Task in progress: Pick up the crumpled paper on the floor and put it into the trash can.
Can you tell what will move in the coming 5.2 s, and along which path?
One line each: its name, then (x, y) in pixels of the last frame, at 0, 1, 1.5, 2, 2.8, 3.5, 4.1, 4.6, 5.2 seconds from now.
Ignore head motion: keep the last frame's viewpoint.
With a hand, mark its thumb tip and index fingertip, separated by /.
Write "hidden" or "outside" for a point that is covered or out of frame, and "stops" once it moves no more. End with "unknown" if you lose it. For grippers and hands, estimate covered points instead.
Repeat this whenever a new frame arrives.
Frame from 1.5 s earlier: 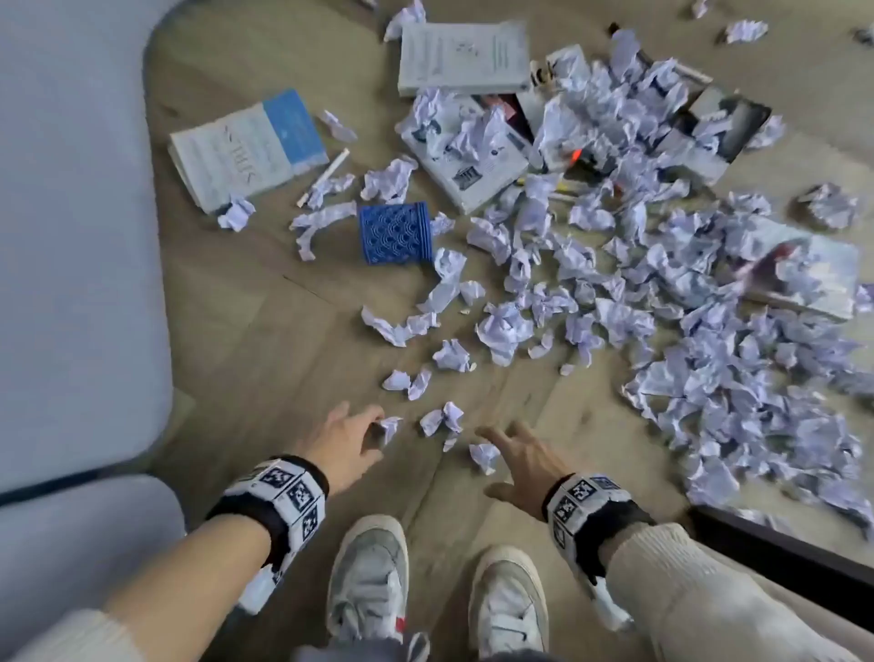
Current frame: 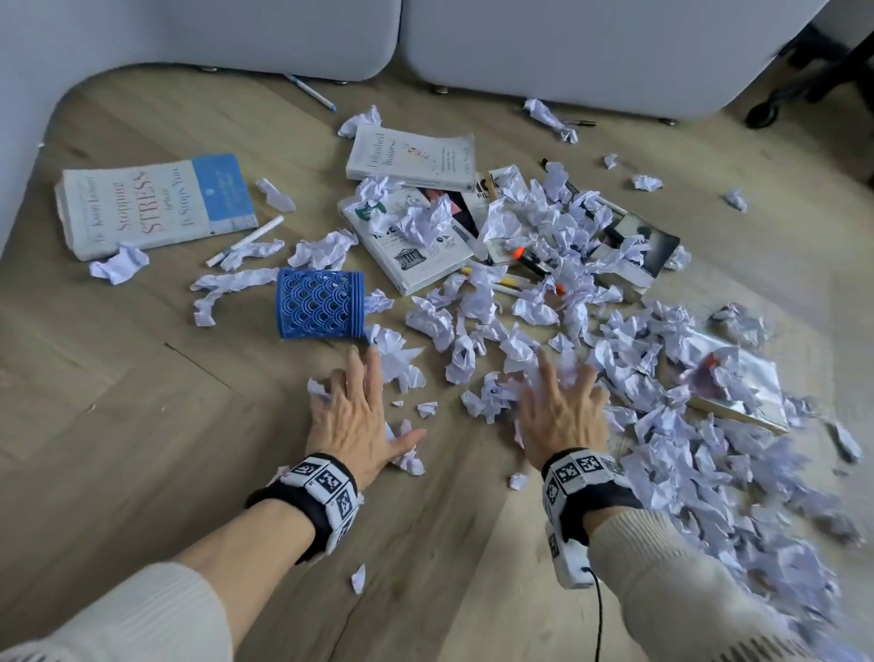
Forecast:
handful of crumpled paper: (396, 375) (548, 448) outside outside hidden hidden hidden hidden hidden
handful of crumpled paper: (539, 382) (647, 486) outside outside hidden hidden hidden hidden hidden
handful of crumpled paper: hidden hidden hidden hidden (619, 477) (619, 477) (571, 412) (609, 424) (605, 453)
handful of crumpled paper: hidden hidden hidden hidden (663, 540) (663, 540) (692, 497) (693, 507) (645, 465)
left hand: (427, 425)/(359, 344) (574, 429)/(553, 419) outside outside outside (621, 561)/(653, 464) (627, 438)/(586, 427) (682, 466)/(695, 410) (617, 448)/(624, 448)
right hand: (523, 386)/(544, 352) (631, 486)/(637, 450) outside outside outside (655, 570)/(724, 564) (719, 488)/(733, 515) (699, 475)/(750, 480) (671, 477)/(678, 476)

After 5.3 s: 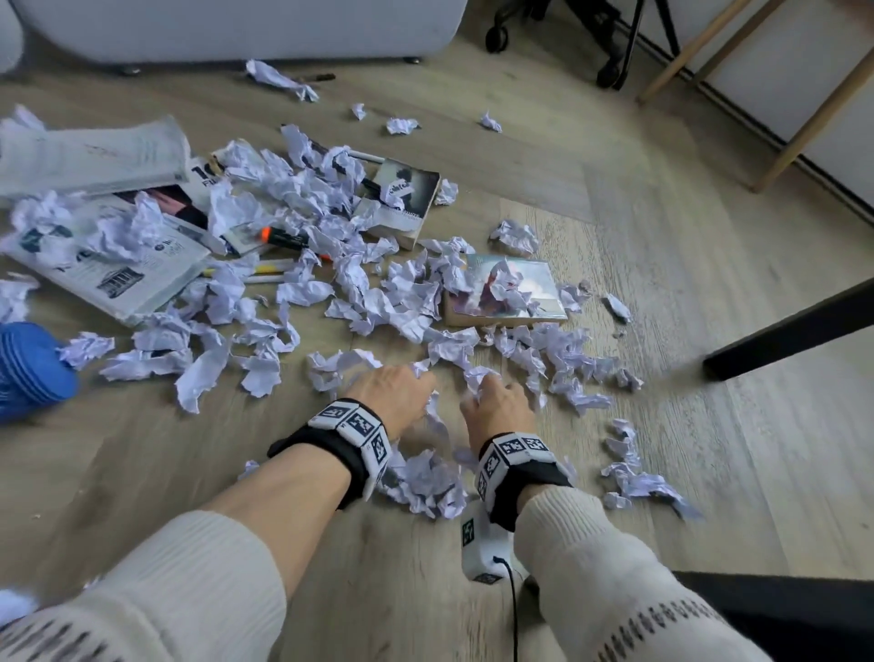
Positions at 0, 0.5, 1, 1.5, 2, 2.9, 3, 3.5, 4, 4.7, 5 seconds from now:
handful of crumpled paper: (417, 389) (471, 393) outside outside outside hidden hidden hidden hidden hidden hidden
handful of crumpled paper: (485, 385) (504, 405) outside outside hidden hidden hidden hidden hidden hidden hidden
bunch of crumpled paper strips: hidden hidden hidden (848, 640) (848, 640) (848, 640) (848, 640) (848, 640) (848, 640) (848, 640) (830, 609)
left hand: (411, 392)/(411, 387) (492, 417)/(484, 404) outside outside outside outside outside (537, 589)/(526, 564) (449, 531)/(478, 493) (475, 542)/(486, 547) (468, 532)/(480, 569)
right hand: (473, 394)/(484, 392) (507, 397)/(519, 379) outside outside outside outside outside outside/(730, 660) (614, 605)/(622, 593) (655, 533)/(669, 505) (618, 499)/(623, 459)

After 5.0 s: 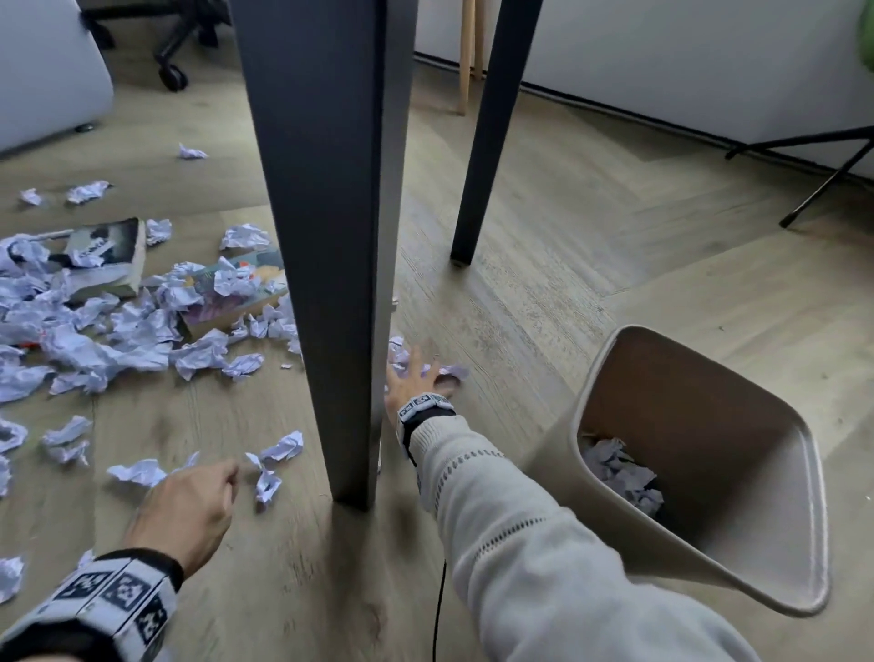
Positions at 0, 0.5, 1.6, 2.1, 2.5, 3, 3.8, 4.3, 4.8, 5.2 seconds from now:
bunch of crumpled paper strips: (430, 369) (375, 466) hidden (329, 534) (268, 580) (51, 513) (79, 506) (101, 513) (118, 514) (493, 439)
handful of crumpled paper scraps: (218, 478) (227, 475) (204, 431) (243, 436) (86, 535) outside outside outside outside (249, 629)
left hand: (216, 486)/(226, 506) (268, 472)/(250, 447) (307, 411)/(285, 450) (307, 445)/(312, 430) (229, 494)/(226, 490) (29, 577)/outside (90, 526)/(94, 509) (37, 521)/(11, 535) (134, 505)/(131, 524) (430, 503)/(405, 526)
right hand: (393, 393)/(389, 362) (397, 444)/(392, 420) (406, 462)/(410, 456) (360, 546)/(362, 518) (309, 575)/(307, 557) (124, 519)/(113, 473) (134, 520)/(131, 494) (150, 509)/(169, 508) (155, 514)/(197, 517) (485, 390)/(502, 407)

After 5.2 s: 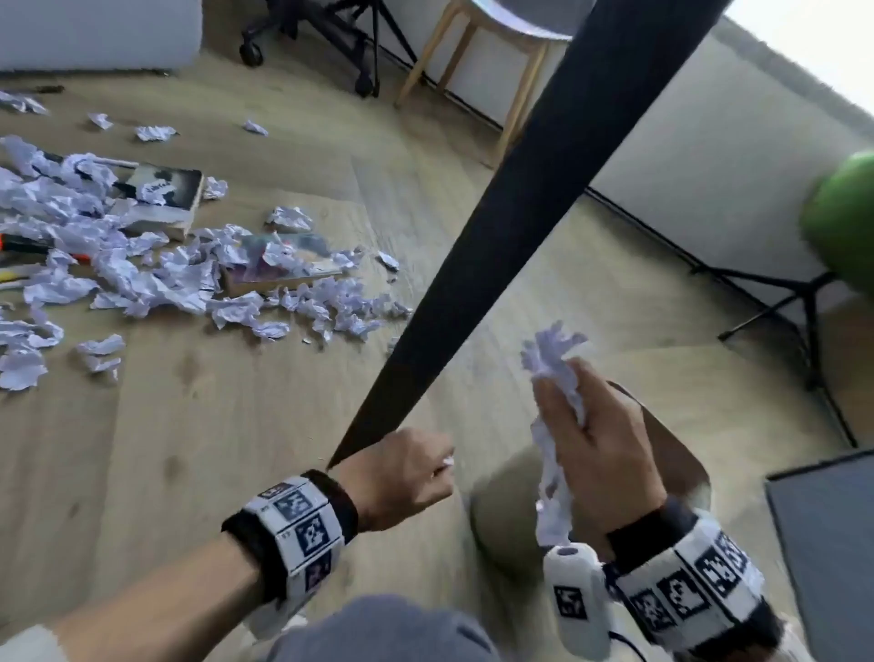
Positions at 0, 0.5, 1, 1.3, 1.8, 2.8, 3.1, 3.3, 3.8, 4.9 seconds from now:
beige trash can: (526, 505) (526, 505) (526, 505) (601, 466) (516, 431) stops
bunch of crumpled paper strips: (553, 410) (662, 453) (583, 464) hidden hidden hidden hidden hidden hidden hidden
handful of crumpled paper scraps: (444, 461) (634, 430) hidden hidden hidden hidden hidden hidden hidden hidden
handful of crumpled paper: hidden hidden hidden hidden hidden (153, 341) (153, 341) (153, 341) (153, 341) (85, 332)
left hand: (451, 467)/(432, 478) (649, 441)/(630, 421) (550, 382)/(576, 386) (463, 444)/(469, 455) (174, 338)/(180, 350) outside outside outside outside outside
right hand: (542, 384)/(542, 400) (657, 415)/(653, 429) (578, 427)/(584, 414) (531, 451)/(544, 458) (372, 419)/(403, 407) outside (66, 532)/(33, 552) (130, 417)/(127, 428) (53, 341)/(74, 327) outside/(6, 314)

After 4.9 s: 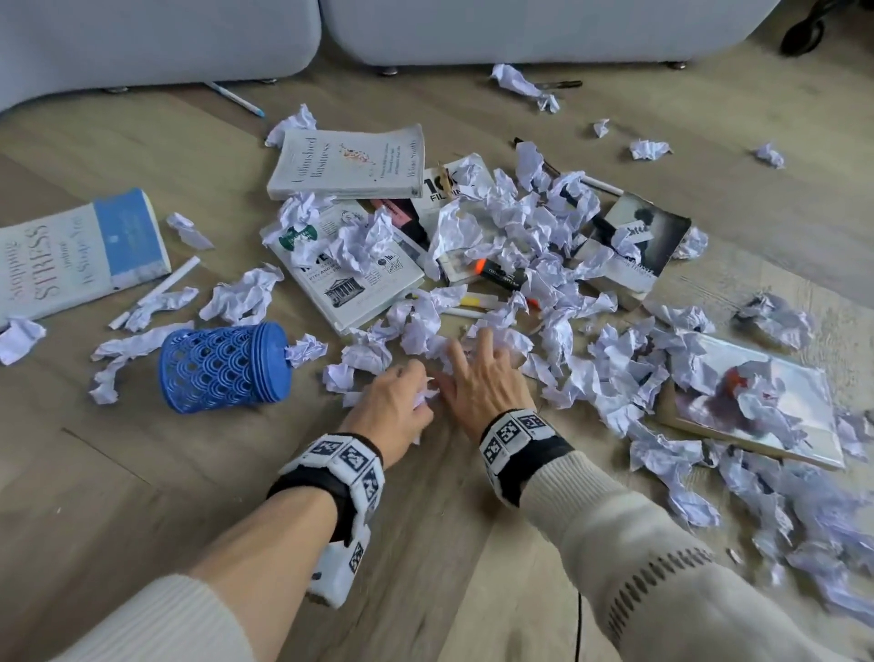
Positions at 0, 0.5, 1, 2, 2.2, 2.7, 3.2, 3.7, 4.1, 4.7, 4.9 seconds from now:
handful of crumpled paper: (407, 396) (417, 325) (459, 334) outside outside hidden hidden hidden hidden hidden hidden
handful of crumpled paper: (485, 358) (599, 332) (581, 376) outside outside hidden hidden hidden hidden hidden hidden
left hand: (422, 398)/(419, 389) (424, 319)/(423, 299) (462, 352)/(466, 341) outside outside unknown
right hand: (440, 371)/(457, 347) (572, 314)/(595, 312) (567, 394)/(568, 368) outside outside unknown

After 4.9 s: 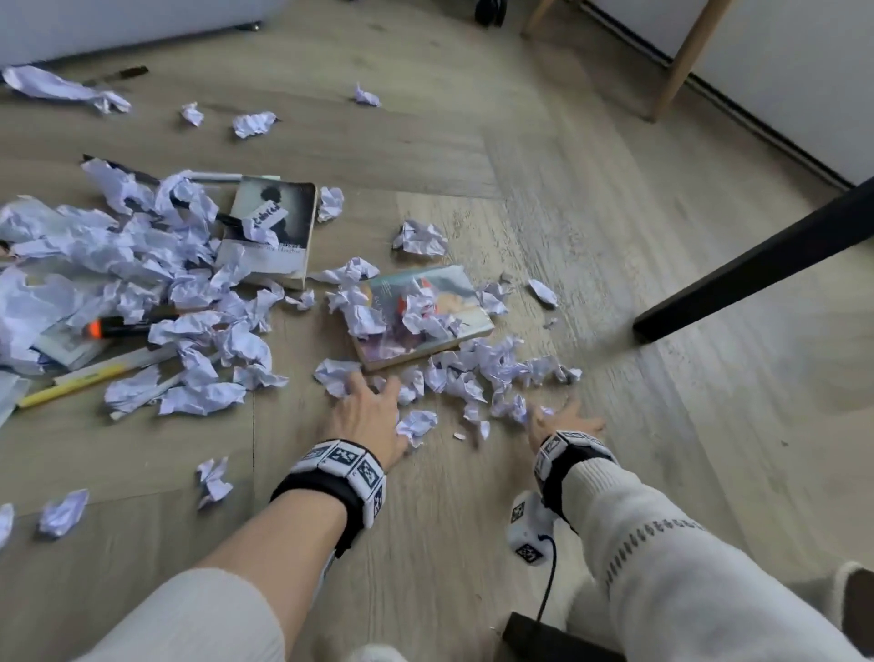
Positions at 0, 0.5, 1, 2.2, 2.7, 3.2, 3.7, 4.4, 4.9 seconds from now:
handful of crumpled paper: (376, 393) (422, 386) (460, 370) (414, 400) (521, 641) outside outside outside hidden
handful of crumpled paper: (505, 371) (526, 362) (507, 346) (460, 474) outside outside outside outside hidden
left hand: (409, 434)/(387, 388) (439, 394)/(420, 398) (477, 410)/(479, 354) (431, 389)/(407, 379) (524, 600)/(494, 580) outside outside outside outside
right hand: (524, 399)/(569, 401) (536, 369)/(548, 364) (483, 344)/(492, 334) (459, 465)/(437, 459) outside outside outside outside outside

